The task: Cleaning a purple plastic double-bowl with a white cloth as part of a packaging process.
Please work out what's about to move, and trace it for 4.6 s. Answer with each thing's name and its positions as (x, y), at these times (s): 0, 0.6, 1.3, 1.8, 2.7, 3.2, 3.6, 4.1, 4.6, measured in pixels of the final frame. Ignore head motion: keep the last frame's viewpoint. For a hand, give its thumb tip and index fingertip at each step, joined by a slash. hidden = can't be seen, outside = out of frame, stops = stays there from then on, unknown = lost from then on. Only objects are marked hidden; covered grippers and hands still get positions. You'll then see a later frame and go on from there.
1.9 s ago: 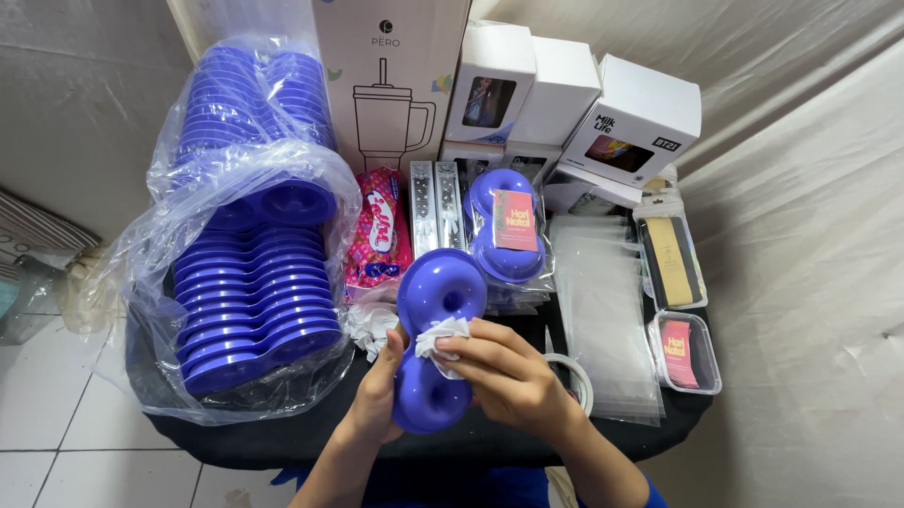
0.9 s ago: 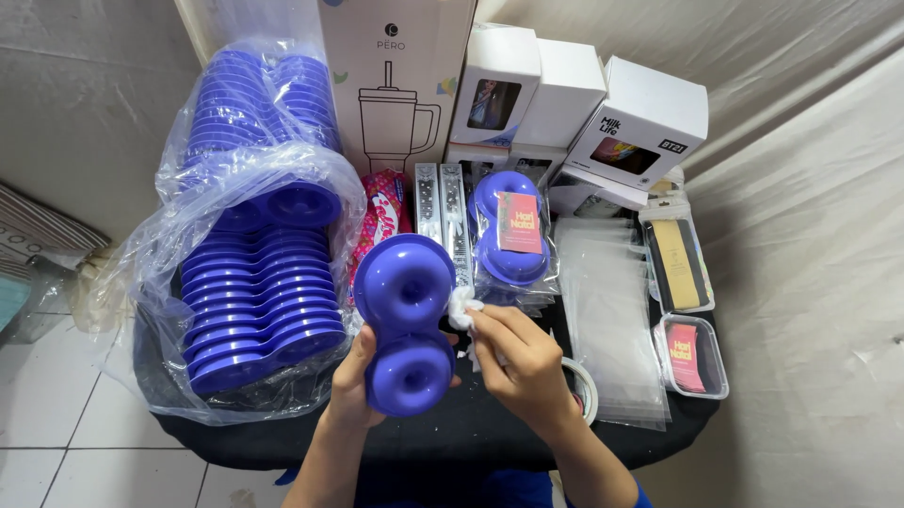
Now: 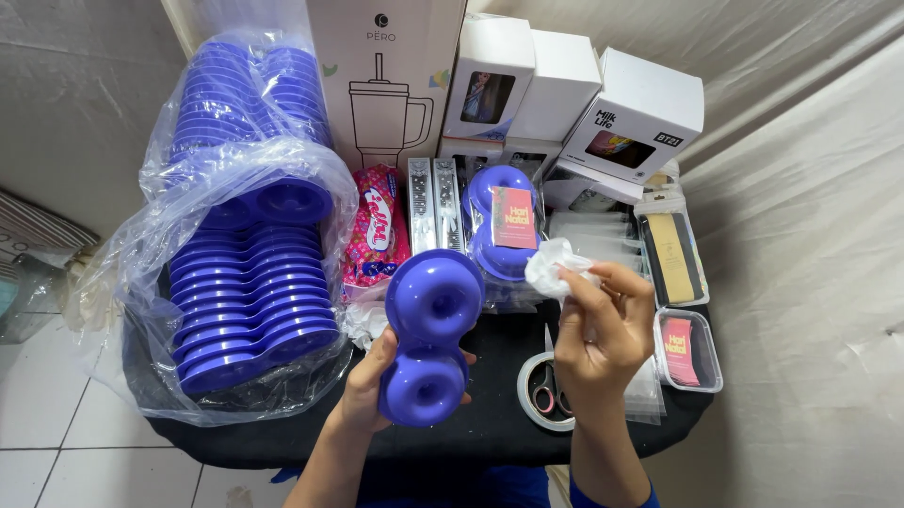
purple plastic double-bowl: (429, 339) (429, 341) (442, 332) (425, 333) (443, 333) (424, 355) (427, 342) (430, 344) (414, 315)
white wiping cloth: (557, 268) (455, 304) (432, 310) (501, 302) (432, 329) (571, 235) (463, 318) (495, 277) (468, 287)
left hand: (391, 333)/(451, 321) (382, 336)/(446, 313) (408, 338)/(450, 295) (366, 324)/(433, 305) (415, 341)/(455, 310) (379, 365)/(441, 337) (384, 349)/(436, 310) (377, 334)/(451, 317) (369, 314)/(438, 308)
right hand: (582, 290)/(564, 274) (465, 339)/(454, 320) (446, 350)/(434, 336) (509, 327)/(505, 321) (440, 360)/(433, 338) (601, 241)/(588, 227) (478, 311)/(465, 299) (510, 264)/(500, 260) (488, 283)/(474, 272)

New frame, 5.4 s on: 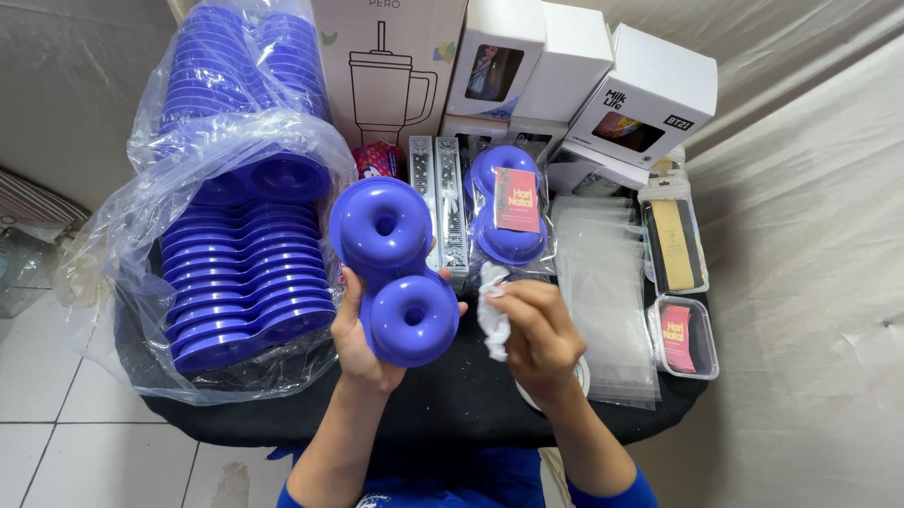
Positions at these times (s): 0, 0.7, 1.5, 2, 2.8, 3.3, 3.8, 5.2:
purple plastic double-bowl: (395, 274) (405, 283) (393, 275) (415, 277) (408, 271) (426, 280) (383, 268) (431, 293)
white wiping cloth: (493, 310) (478, 318) (486, 395) (459, 324) (440, 332) (495, 308) (437, 362) (451, 338)
left hand: (351, 268)/(403, 240) (355, 275)/(393, 254) (344, 276)/(418, 254) (374, 276)/(424, 252) (369, 266)/(408, 239) (384, 274)/(412, 256) (340, 282)/(403, 247) (396, 292)/(461, 281)
right hand: (514, 302)/(487, 300) (490, 300)/(471, 288) (492, 382)/(484, 384) (461, 289)/(459, 276) (437, 340)/(422, 311) (498, 307)/(507, 281) (448, 366)/(448, 343) (484, 345)/(449, 333)

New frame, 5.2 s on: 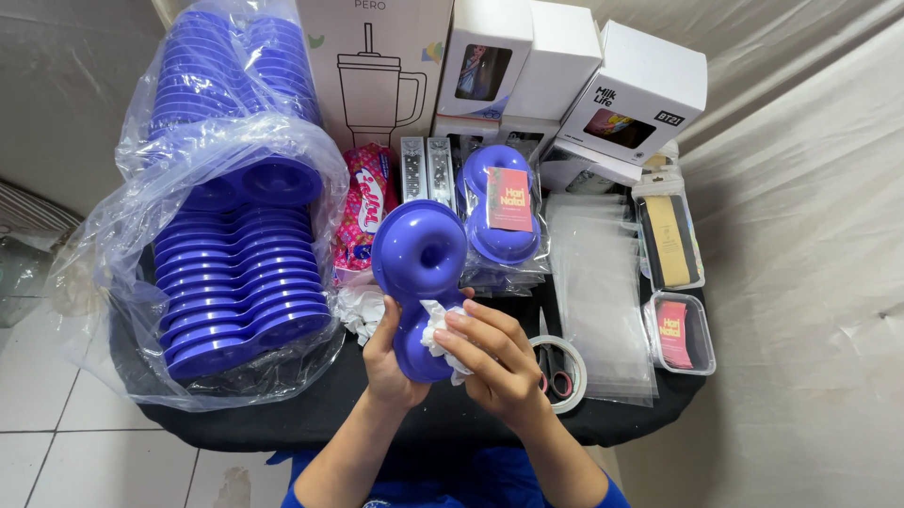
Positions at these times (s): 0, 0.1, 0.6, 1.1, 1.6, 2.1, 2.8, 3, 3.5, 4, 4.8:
purple plastic double-bowl: (424, 294) (414, 291) (435, 305) (429, 305) (442, 311) (456, 316) (466, 330) (455, 331) (448, 322) (458, 338) (447, 345)
white wiping cloth: (444, 339) (451, 329) (479, 321) (478, 308) (462, 301) (483, 278) (494, 268) (466, 291) (530, 310) (507, 278) (516, 271)
left hand: (389, 294)/(455, 281) (374, 293)/(446, 285) (398, 298)/(447, 283) (394, 295)/(425, 276) (407, 298)/(435, 267) (435, 313)/(446, 271) (452, 331)/(448, 266) (450, 330)/(439, 268) (425, 314)/(417, 254) (451, 349)/(450, 288) (418, 359)/(454, 322)
right hand: (477, 345)/(441, 334) (465, 347)/(437, 335) (514, 329)/(478, 312) (505, 328)/(475, 301) (488, 316)/(453, 313) (483, 301)/(475, 277) (512, 290)/(485, 266) (478, 317)/(456, 295) (538, 329)/(519, 309) (521, 293)/(493, 270) (542, 302)/(506, 273)

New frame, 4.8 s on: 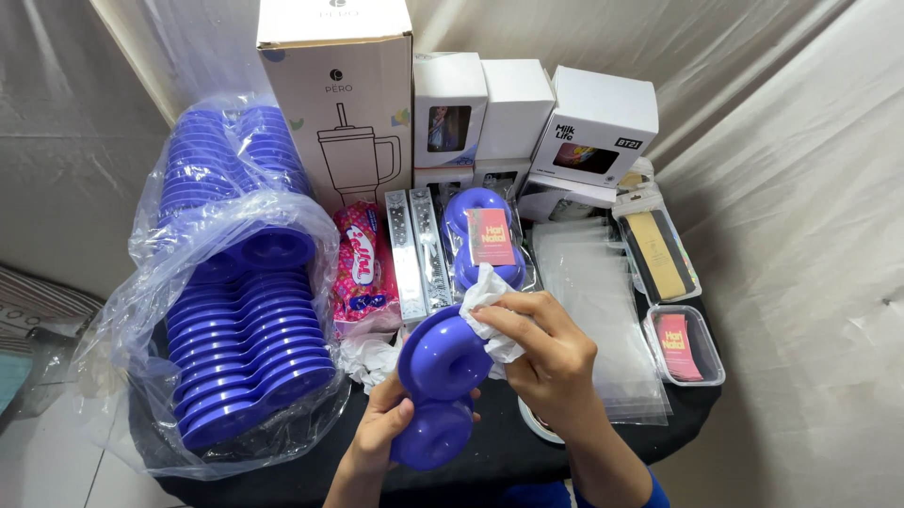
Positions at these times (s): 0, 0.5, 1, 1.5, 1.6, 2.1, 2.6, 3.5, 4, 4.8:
purple plastic double-bowl: (439, 389) (426, 381) (414, 367) (418, 369) (418, 370) (427, 378) (426, 371) (413, 373) (419, 383) (407, 361)
white wiping cloth: (490, 310) (542, 325) (497, 315) (479, 299) (503, 293) (460, 312) (510, 300) (459, 347) (473, 318) (507, 335)
left hand: (411, 406)/(444, 366) (382, 380)/(431, 347) (372, 368)/(425, 340) (382, 372)/(416, 340) (380, 371)/(420, 341) (396, 382)/(426, 343) (387, 370)/(429, 337) (370, 371)/(429, 347) (375, 381)/(444, 363) (363, 359)/(433, 347)
right hand: (520, 337)/(479, 314) (560, 352)/(536, 307) (493, 340)/(486, 327) (481, 324)/(467, 310) (508, 310)/(501, 297) (471, 319)/(456, 304) (511, 323)/(518, 301) (473, 357)/(444, 352) (492, 342)/(455, 305) (515, 339)/(502, 328)

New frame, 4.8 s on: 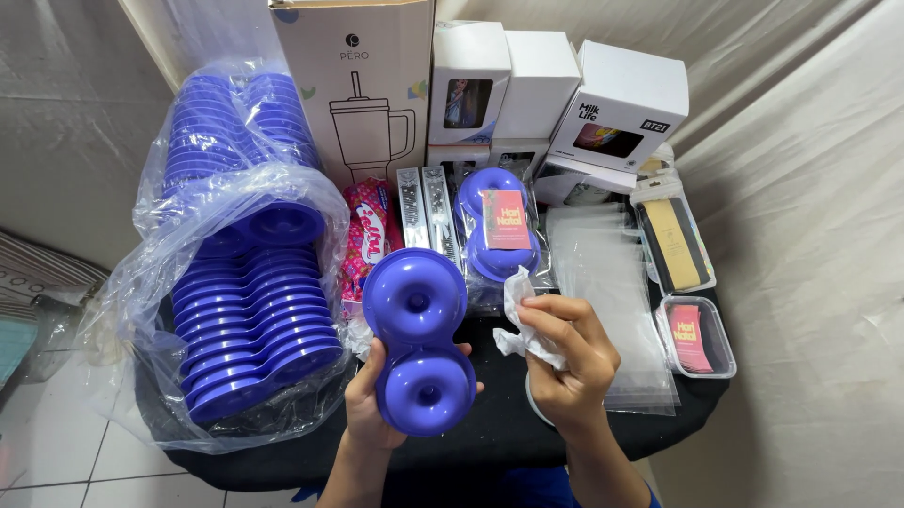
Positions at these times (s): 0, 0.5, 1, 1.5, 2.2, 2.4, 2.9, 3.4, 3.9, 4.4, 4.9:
purple plastic double-bowl: (420, 344) (431, 348) (438, 352) (432, 350) (450, 352) (438, 351) (440, 355) (445, 359) (438, 360) stops
white wiping cloth: (525, 322) (482, 344) (481, 321) (455, 347) (458, 323) (449, 344) (505, 315) (480, 324) (484, 347) (494, 302) (525, 292)
left hand: (375, 341)/(446, 330) (386, 338)/(443, 321) (398, 343)/(444, 320) (389, 347)/(431, 311) (423, 353)/(444, 310) (402, 351)/(429, 305) (391, 353)/(444, 323) (419, 365)/(437, 324) (406, 360)/(427, 329) (408, 361)/(446, 334) (397, 358)/(450, 339)
right hand: (533, 326)/(521, 315) (485, 354)/(457, 345) (490, 335)/(465, 320) (456, 358)/(435, 352) (466, 346)/(440, 327) (462, 360)/(431, 350) (516, 319)/(503, 301) (480, 348)/(465, 329) (497, 353)/(483, 355) (487, 329)/(470, 312) (544, 317)/(512, 304)

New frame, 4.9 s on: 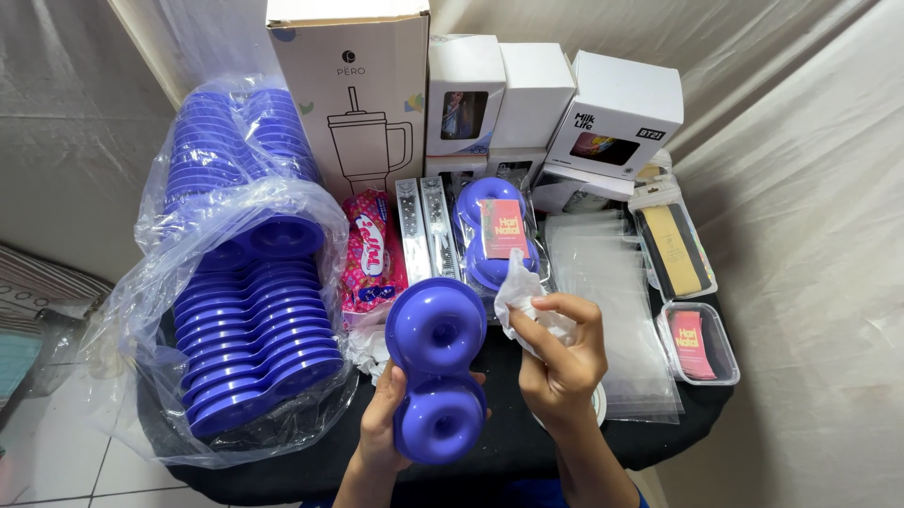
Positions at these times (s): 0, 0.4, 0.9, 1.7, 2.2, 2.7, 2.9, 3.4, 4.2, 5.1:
purple plastic double-bowl: (438, 373) (438, 376) (436, 374) (438, 380) (455, 386) (457, 388) (449, 384) (425, 372) (440, 382) (438, 365)
white wiping cloth: (524, 302) (517, 290) (537, 302) (548, 324) (533, 326) (486, 330) (488, 331) (497, 355) (493, 341) (462, 346)
left hand: (397, 370)/(450, 349) (398, 374)/(451, 352) (395, 371)/(449, 349) (396, 377)/(452, 353) (427, 379)/(453, 350) (433, 381)/(456, 346) (420, 383)/(449, 353) (389, 375)/(439, 350) (401, 383)/(430, 345) (399, 356)/(440, 329)
right hand: (543, 327)/(511, 314) (537, 319)/(505, 302) (582, 306)/(553, 300) (548, 313)/(551, 309) (578, 313)/(519, 319) (475, 344)/(480, 337) (475, 341)/(484, 339) (486, 359)/(484, 352) (503, 323)/(489, 311) (472, 349)/(456, 336)

